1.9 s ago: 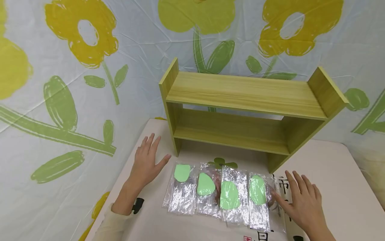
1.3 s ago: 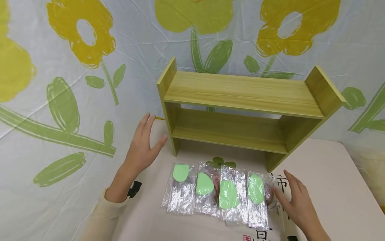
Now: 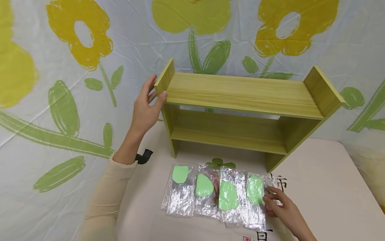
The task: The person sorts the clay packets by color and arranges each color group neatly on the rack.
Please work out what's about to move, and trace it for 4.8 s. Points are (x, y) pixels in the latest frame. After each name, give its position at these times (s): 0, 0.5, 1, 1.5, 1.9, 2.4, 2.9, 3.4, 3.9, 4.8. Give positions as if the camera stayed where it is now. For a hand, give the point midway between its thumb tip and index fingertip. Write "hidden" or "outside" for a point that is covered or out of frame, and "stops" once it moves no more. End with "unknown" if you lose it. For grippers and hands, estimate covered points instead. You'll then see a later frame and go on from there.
green clay packet: (256, 201) (254, 201) (255, 202) (258, 196) (258, 191) (237, 176) (207, 158) (185, 155) (183, 151) (184, 134)
right hand: (266, 193) (262, 202) (262, 202) (266, 195) (266, 190) (245, 176) (214, 157) (192, 152) (188, 161) (185, 156)

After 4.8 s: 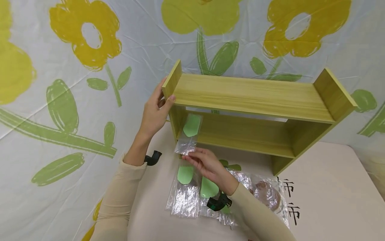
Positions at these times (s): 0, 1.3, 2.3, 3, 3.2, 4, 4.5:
green clay packet: (235, 193) (235, 193) (235, 193) (235, 193) (237, 198) stops
right hand: (190, 155) (222, 165) (252, 183) (253, 194) (252, 196) (246, 202) (244, 198)

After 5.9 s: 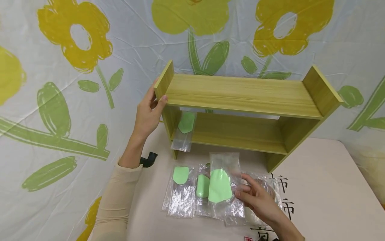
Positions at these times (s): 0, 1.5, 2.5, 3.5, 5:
green clay packet: (226, 185) (208, 149) (204, 146) (206, 133) (205, 133)
right hand: (236, 185) (218, 155) (213, 165) (208, 155) (218, 180)

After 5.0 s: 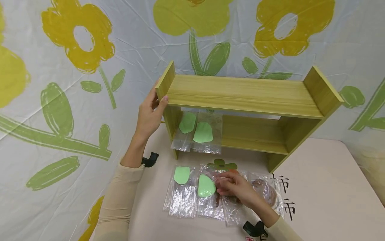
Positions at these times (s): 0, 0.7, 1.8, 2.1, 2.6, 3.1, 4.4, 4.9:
green clay packet: (206, 191) (206, 192) (202, 192) (203, 191) (213, 188) (228, 190) (238, 164) (236, 152)
right hand: (220, 181) (217, 192) (209, 187) (209, 186) (221, 185) (236, 188) (247, 164) (248, 166)

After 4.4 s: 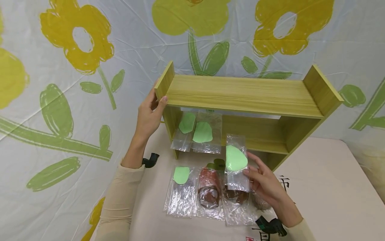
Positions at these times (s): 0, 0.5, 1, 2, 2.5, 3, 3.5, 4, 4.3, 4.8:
green clay packet: (237, 163) (235, 152) (232, 146) (233, 134) stops
right hand: (246, 163) (248, 165) (242, 162) (241, 156) (231, 163) (212, 180) (202, 189) (198, 189) (198, 189) (194, 189)

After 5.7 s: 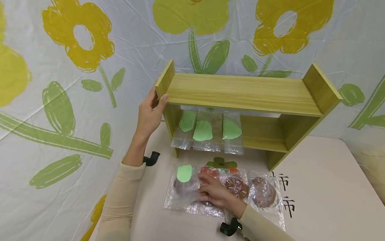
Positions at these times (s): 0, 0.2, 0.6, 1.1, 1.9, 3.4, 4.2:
green clay packet: (186, 187) (189, 185) (204, 184) (231, 183) (265, 183) (262, 154) (263, 141)
right hand: (198, 184) (200, 184) (215, 181) (240, 181) (277, 180) (273, 165) (276, 168)

